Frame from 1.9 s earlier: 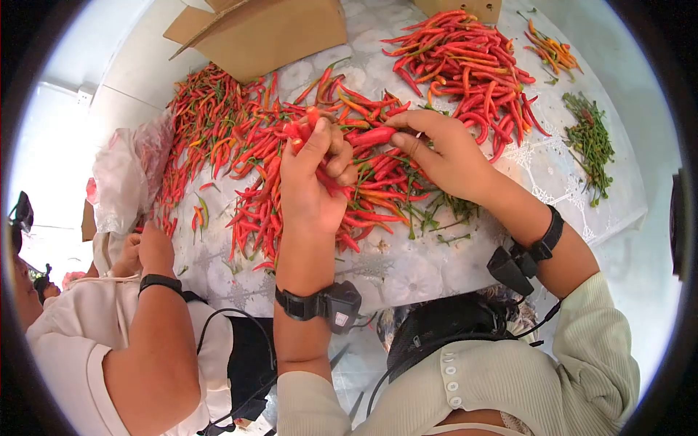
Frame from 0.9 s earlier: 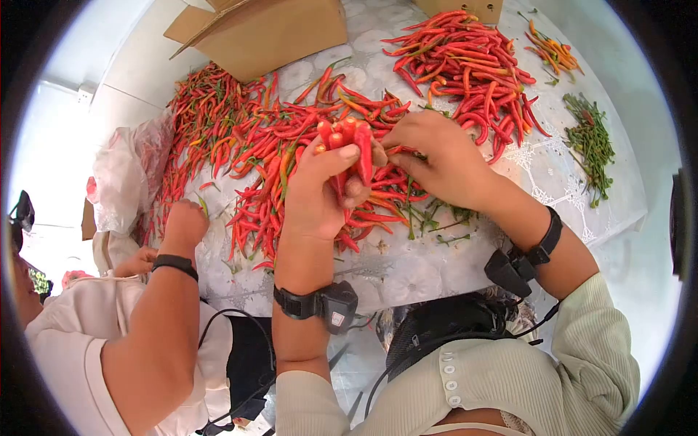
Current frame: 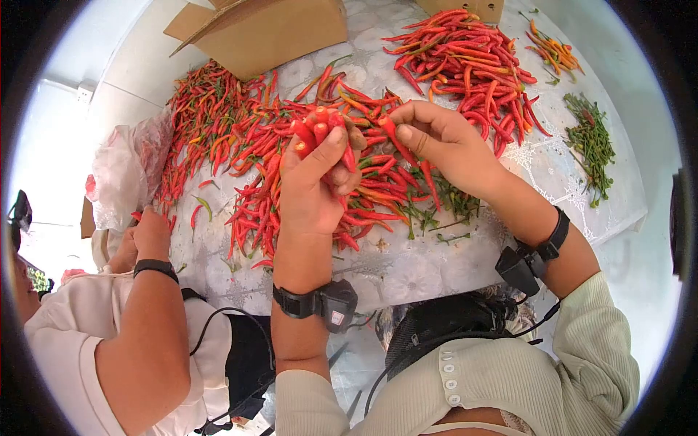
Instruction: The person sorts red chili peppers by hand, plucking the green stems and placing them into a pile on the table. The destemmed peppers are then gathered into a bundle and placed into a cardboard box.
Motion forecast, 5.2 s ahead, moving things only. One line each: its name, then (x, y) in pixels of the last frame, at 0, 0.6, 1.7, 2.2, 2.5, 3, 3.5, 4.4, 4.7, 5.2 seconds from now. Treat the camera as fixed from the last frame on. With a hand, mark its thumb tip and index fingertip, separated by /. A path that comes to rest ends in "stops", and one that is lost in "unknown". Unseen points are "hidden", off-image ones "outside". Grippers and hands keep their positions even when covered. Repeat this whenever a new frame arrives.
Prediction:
bunch of destemmed red chilies: (322, 137) (341, 145) (347, 143) (351, 144) (352, 144) (344, 141) (341, 140) (361, 145) stops
thick red chili: (341, 140) (364, 139) (376, 145) (385, 152) (390, 158) (398, 102) hidden hidden hidden hidden
slender red chili: (397, 140) (388, 146) (390, 148) (398, 149) (404, 147) (404, 109) hidden hidden hidden hidden
orange-red chili: (430, 183) (430, 183) (430, 183) (430, 183) (430, 183) (430, 183) (430, 183) (393, 162) (381, 163) (385, 165)
left hand: (334, 133)/(341, 117) (374, 146)/(358, 122) (371, 141)/(365, 122) (386, 148)/(373, 132) (381, 144)/(374, 134) (375, 136)/(369, 134) (372, 138)/(365, 133) (385, 142)/(388, 132) (380, 140)/(382, 134) (382, 146)/(386, 139)
right hand: (397, 132)/(388, 129) (396, 140)/(387, 129) (399, 142)/(390, 116) (395, 157)/(384, 129) (397, 155)/(392, 138) (422, 98)/(419, 88) (452, 78)/(463, 52) (409, 135)/(405, 110) (404, 133)/(403, 108) (408, 132)/(406, 115)

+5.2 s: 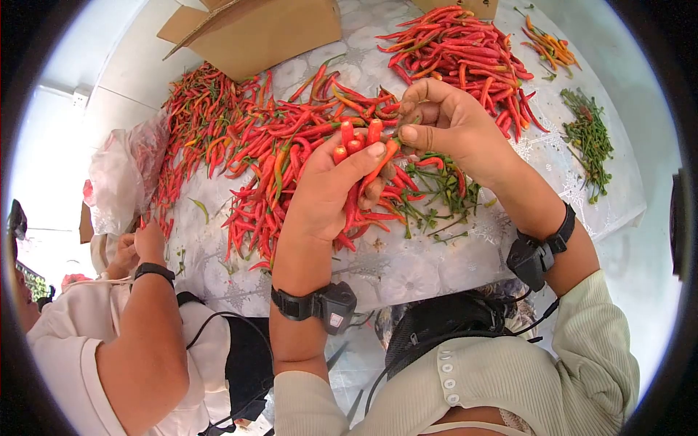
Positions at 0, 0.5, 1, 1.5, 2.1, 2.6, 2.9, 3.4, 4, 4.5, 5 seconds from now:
bunch of destemmed red chilies: (356, 146) (356, 146) (339, 149) (331, 140) (330, 137) (345, 143) (340, 145) (310, 138) (350, 146) (355, 151) (357, 147)
orange-red chili: (378, 165) (382, 163) (362, 149) (358, 142) (345, 133) (366, 135) (365, 136) hidden hidden hidden hidden
curved red chili: (432, 162) hidden hidden hidden (406, 119) (388, 139) (375, 134) (393, 136) (402, 169) hidden hidden
left hand: (376, 146)/(380, 138) (374, 149)/(383, 143) (345, 130)/(360, 121) (336, 130)/(350, 115) (345, 125)/(350, 126) (393, 157)/(363, 128) (383, 152)/(359, 129) (337, 125)/(327, 124) (388, 149)/(376, 137) (391, 164)/(376, 143) (393, 160)/(383, 142)
right hand: (402, 131)/(400, 113) (409, 126)/(400, 114) (430, 152)/(421, 144) (433, 169)/(431, 152) (411, 115)/(400, 102) (401, 138)/(394, 131) (403, 140)/(395, 128) (406, 119)/(399, 115) (396, 138)/(397, 137) (399, 136)/(391, 154) (429, 119)/(431, 109)

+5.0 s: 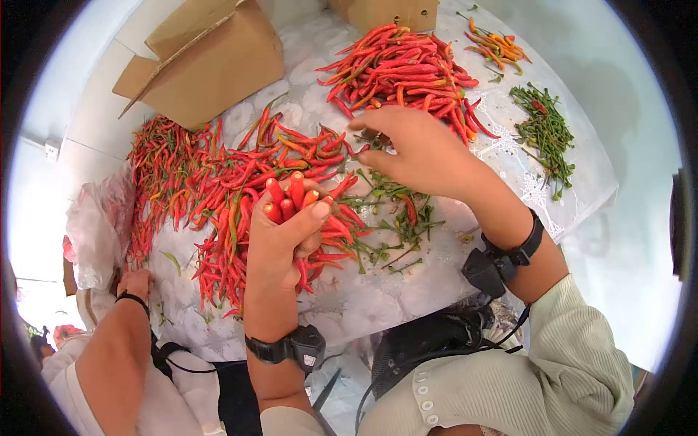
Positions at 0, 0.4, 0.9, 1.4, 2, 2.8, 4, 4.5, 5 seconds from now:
bunch of destemmed red chilies: (290, 201) (298, 200) (294, 197) (303, 199) (262, 195) (275, 200) (290, 197) stops
small dark red chili: (360, 152) (360, 152) (360, 152) (364, 170) hidden hidden hidden hidden hidden
left hand: (324, 209)/(316, 190) (333, 204)/(320, 190) (327, 195)/(311, 184) (338, 198)/(321, 186) (294, 182)/(282, 185) (313, 196)/(300, 181) (314, 202)/(313, 187) (306, 196)/(308, 191) (310, 199)/(310, 190)
right hand: (362, 156)/(365, 144) (404, 204)/(409, 181) (423, 198)/(412, 180) (368, 147)/(366, 134) (334, 190)/(333, 180) (323, 187)/(328, 177) (332, 166)/(325, 182) (373, 242)/(365, 220) (333, 176)/(328, 167)

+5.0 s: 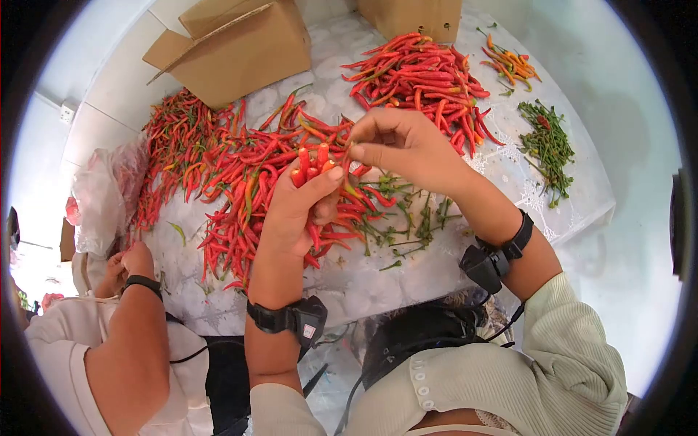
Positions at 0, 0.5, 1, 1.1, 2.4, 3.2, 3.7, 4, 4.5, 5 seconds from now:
bunch of destemmed red chilies: (312, 169) (296, 164) (300, 164) (300, 163) (291, 162) (289, 163) (305, 167) stops
short red chili: hidden hidden hidden hidden (373, 142) (354, 161) (340, 162) (340, 160) (336, 164) (352, 171)
left hand: (334, 173)/(333, 165) (317, 158)/(315, 160) (326, 163)/(319, 165) (327, 163)/(318, 166) (310, 156)/(308, 163) (309, 156)/(307, 162) (336, 170)/(324, 164) stops
right hand: (357, 155)/(353, 147) (379, 188)/(381, 176) (379, 192)/(376, 177) (376, 191)/(372, 177) (390, 148)/(384, 139) (356, 137)/(351, 141) (349, 149)/(348, 151) (353, 139)/(347, 145) (348, 164)/(340, 152) (350, 157)/(347, 148)

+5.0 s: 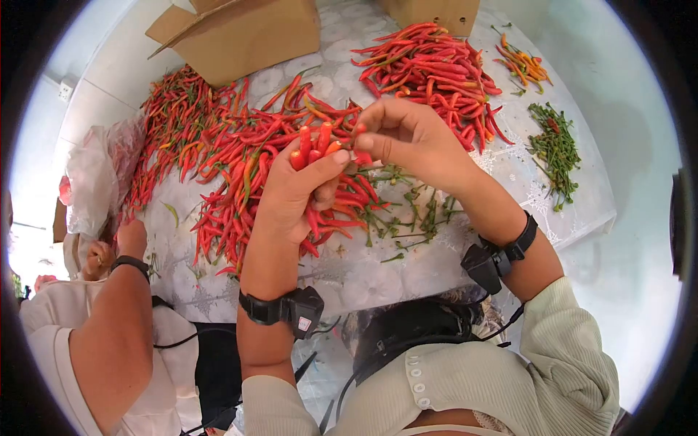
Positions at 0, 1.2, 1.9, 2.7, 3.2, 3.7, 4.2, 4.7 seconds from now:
bunch of destemmed red chilies: (313, 150) (304, 151) (289, 145) (303, 145) (314, 151) (317, 154) stops
long red chili: hidden hidden hidden (341, 163) (349, 173) (341, 196) stops
left hand: (343, 154)/(334, 148) (313, 132)/(321, 143) (305, 134)/(304, 142) (333, 148)/(322, 137) (345, 158)/(338, 149) (350, 163)/(343, 151) (350, 163)/(338, 157) (350, 162)/(339, 158)
right hand: (362, 142)/(358, 132) (411, 91)/(414, 80) (374, 169)/(367, 156) (345, 171)/(352, 175) (362, 136)/(358, 139) (357, 144)/(357, 151) (359, 139)/(355, 154) (364, 137)/(352, 150)

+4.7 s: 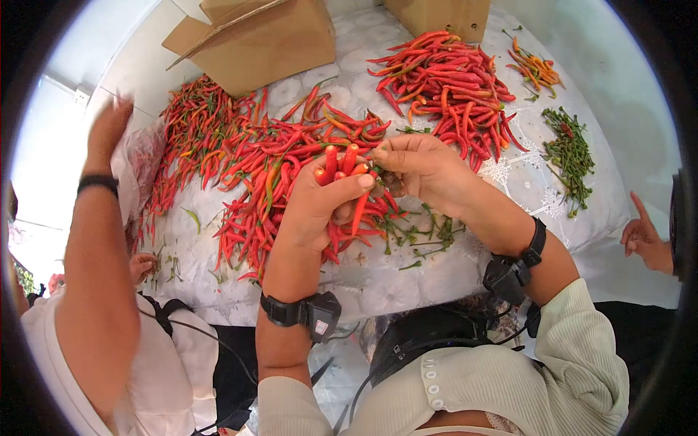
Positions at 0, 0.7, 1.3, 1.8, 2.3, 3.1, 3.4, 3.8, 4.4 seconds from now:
bunch of destemmed red chilies: (339, 167) (340, 164) (342, 164) (342, 167) (343, 167) (309, 159) (296, 158) (290, 157) (295, 155)
long red chili: (360, 209) (358, 206) (364, 205) (360, 207) (359, 208) (323, 180) hidden hidden hidden
red-orange chili: hidden hidden hidden hidden hidden (372, 170) (372, 170) (364, 172) (356, 135)
left hand: (369, 174)/(358, 170) (365, 175)/(361, 170) (367, 172)/(366, 165) (374, 173)/(364, 161) (373, 175)/(363, 160) (315, 149)/(325, 143) (295, 140)/(302, 139) (293, 145)/(298, 147) (319, 147)/(316, 145)
right hand: (381, 150)/(371, 162) (372, 152)/(373, 164) (379, 165)/(390, 158) (373, 150)/(377, 163) (376, 143)/(365, 159) (432, 93)/(426, 96) (466, 75)/(467, 69) (393, 174)/(387, 162) (378, 145)/(370, 144)

